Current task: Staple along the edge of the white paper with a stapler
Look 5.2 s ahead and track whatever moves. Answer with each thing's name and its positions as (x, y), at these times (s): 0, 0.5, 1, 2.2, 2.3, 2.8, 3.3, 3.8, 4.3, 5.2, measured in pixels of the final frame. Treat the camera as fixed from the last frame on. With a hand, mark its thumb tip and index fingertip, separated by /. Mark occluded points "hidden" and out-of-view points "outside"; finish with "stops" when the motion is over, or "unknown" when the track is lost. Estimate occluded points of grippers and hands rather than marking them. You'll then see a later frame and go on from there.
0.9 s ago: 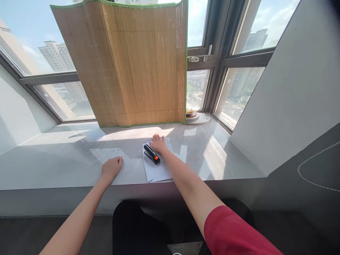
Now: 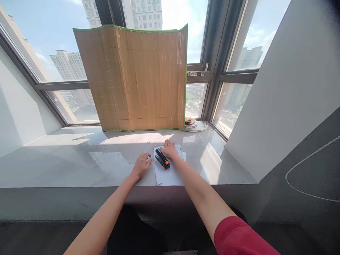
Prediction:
black stapler with orange button: (163, 159) (163, 159) (166, 159) (168, 158) (169, 157) (166, 155) (165, 159) (162, 161) (170, 152) (168, 154)
small strip of staples: hidden hidden hidden hidden hidden hidden hidden (147, 158) (157, 154) (169, 148)
left hand: (149, 160)/(149, 159) (156, 162)/(157, 156) (158, 163)/(156, 156) (148, 159)/(149, 152) (147, 159)/(149, 153) (145, 156)/(148, 153) (141, 154)/(148, 148) (144, 155)/(149, 149) (155, 152)/(157, 155) (163, 157)/(163, 159)
right hand: (161, 146)/(165, 140) (171, 148)/(170, 149) (170, 160)/(167, 156) (172, 150)/(171, 153) (168, 155)/(168, 150) (167, 157)/(166, 158) (164, 161)/(161, 164) (165, 161)/(161, 164) (170, 153)/(171, 151) (164, 158)/(162, 158)

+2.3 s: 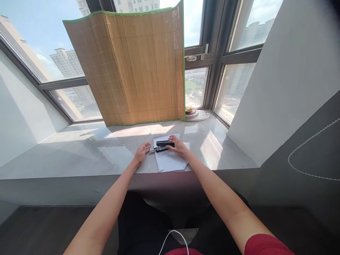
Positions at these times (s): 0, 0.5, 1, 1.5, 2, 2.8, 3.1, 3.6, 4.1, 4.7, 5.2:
small strip of staples: hidden hidden hidden (147, 148) (155, 144) (167, 138) (170, 136) (189, 132) stops
left hand: (148, 150)/(149, 143) (146, 147)/(148, 144) (142, 145)/(149, 140) (145, 146)/(149, 141) (155, 142)/(157, 145) (163, 146)/(163, 149) (157, 143)/(160, 146) (159, 144)/(161, 149) (149, 136)/(149, 136) (147, 147)/(150, 146) (149, 144)/(151, 145)
right hand: (168, 145)/(168, 140) (167, 147)/(166, 148) (164, 150)/(161, 153) (165, 150)/(161, 154) (170, 142)/(171, 141) (164, 148)/(162, 148) (172, 137)/(171, 137) (189, 133)/(193, 133) (190, 137)/(191, 137) (190, 136)/(189, 138) (167, 146)/(167, 142)

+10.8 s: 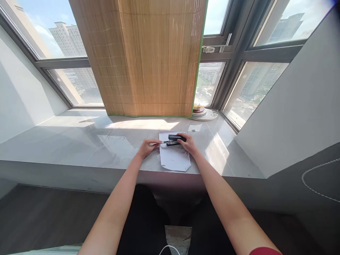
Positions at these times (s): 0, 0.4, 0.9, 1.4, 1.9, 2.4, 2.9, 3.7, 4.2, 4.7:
black stapler with orange button: (175, 140) (166, 141) (170, 146) (175, 148) (209, 147) (202, 152) (197, 152) (196, 152) (201, 149) (201, 147)
left hand: (160, 144)/(161, 144) (159, 142)/(157, 138) (161, 144)/(162, 144) (162, 147)/(165, 146) (164, 148)/(163, 147) (184, 163)/(190, 158) (184, 163)/(192, 158) (184, 163)/(192, 158) (184, 163)/(192, 159) (184, 162)/(190, 154)
right hand: (178, 139)/(176, 136) (168, 141)/(166, 137) (171, 148)/(170, 143) (177, 150)/(176, 145) (210, 148)/(209, 144) (203, 153)/(201, 148) (198, 153)/(191, 145) (198, 154)/(190, 147) (204, 149)/(198, 143) (205, 147)/(201, 141)

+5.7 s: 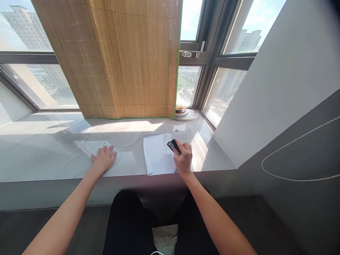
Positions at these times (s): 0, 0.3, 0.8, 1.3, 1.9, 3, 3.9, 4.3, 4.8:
black stapler with orange button: (174, 147) (157, 147) (173, 152) (173, 152) (173, 152) (173, 152) (152, 152) (153, 148) (154, 148)
left hand: (116, 151)/(113, 146) (113, 152)/(111, 146) (103, 156)/(102, 149) (98, 156)/(96, 150) (99, 157)/(96, 150) (123, 152)/(127, 146) (144, 155)/(144, 148) (144, 155)/(144, 147) (144, 155)/(142, 145)
right hand: (176, 147)/(175, 139) (159, 148)/(157, 142) (180, 137)/(178, 134) (170, 136)/(175, 130) (128, 138)/(133, 132) (151, 138)/(156, 131) (151, 159)/(153, 153) (159, 150)/(154, 145) (167, 141)/(163, 147)

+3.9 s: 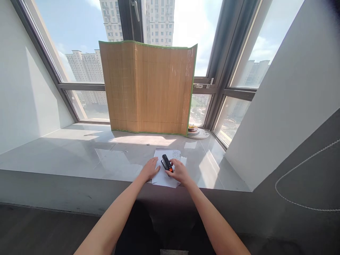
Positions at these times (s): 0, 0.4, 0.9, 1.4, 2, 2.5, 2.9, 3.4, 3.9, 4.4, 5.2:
black stapler with orange button: (167, 164) (168, 160) (168, 161) (169, 160) (158, 161) (153, 164) (171, 159) stops
small strip of staples: hidden hidden hidden hidden hidden hidden hidden hidden (172, 153) (190, 150) hidden
left hand: (159, 166)/(159, 159) (160, 166)/(159, 159) (160, 166)/(158, 157) (159, 166)/(157, 155) (139, 157)/(146, 153) (142, 158)/(148, 154) (149, 158)/(152, 155) (157, 161)/(157, 160) (156, 157)/(158, 163) (159, 159)/(158, 165) (150, 148)/(150, 146)
right hand: (167, 170)/(169, 164) (173, 162)/(169, 157) (182, 155)/(178, 160) (180, 155)/(178, 162) (160, 162)/(158, 161) (156, 169)/(150, 170) (172, 160)/(174, 157) (158, 162)/(155, 162) (173, 153)/(171, 154) (190, 151)/(192, 150) (193, 157)/(192, 160)

